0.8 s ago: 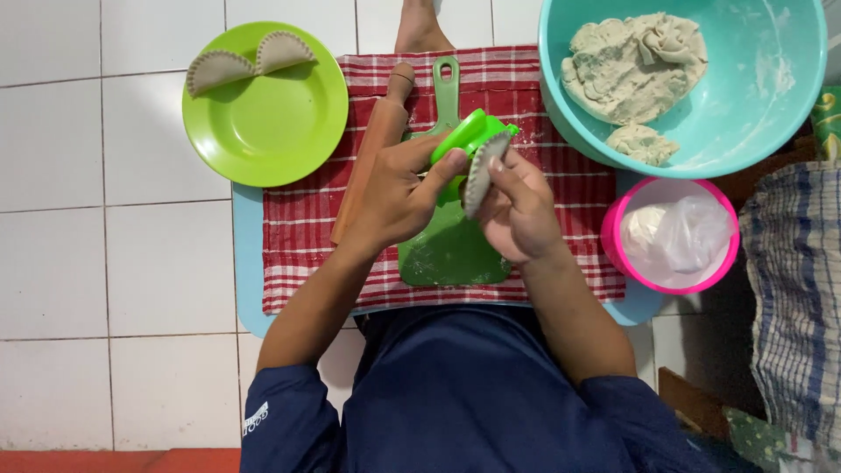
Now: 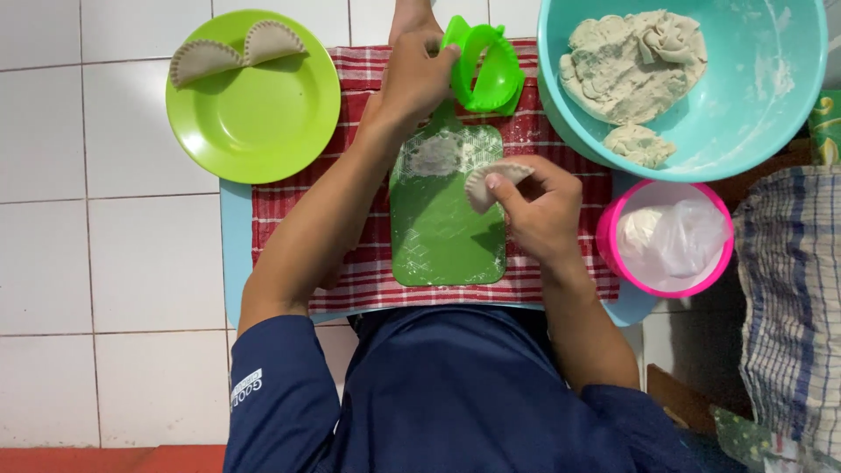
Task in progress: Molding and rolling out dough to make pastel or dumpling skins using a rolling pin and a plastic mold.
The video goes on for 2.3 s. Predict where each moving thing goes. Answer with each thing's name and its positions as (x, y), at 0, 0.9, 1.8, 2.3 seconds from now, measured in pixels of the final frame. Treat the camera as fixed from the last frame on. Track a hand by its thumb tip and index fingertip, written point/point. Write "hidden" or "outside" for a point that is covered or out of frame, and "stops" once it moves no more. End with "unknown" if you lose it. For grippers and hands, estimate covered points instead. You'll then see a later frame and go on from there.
green plastic dumpling mold: (484, 68) (481, 85) stops
crimped half-moon dumpling: (493, 181) (206, 76) (193, 73) (238, 55)
left hand: (450, 51)/(455, 63) (196, 83)/(194, 81) (229, 66)/(221, 59) (527, 88)/(527, 82)
right hand: (492, 183)/(492, 167) (248, 80)/(248, 81) (299, 129)/(281, 98) (667, 97)/(659, 62)

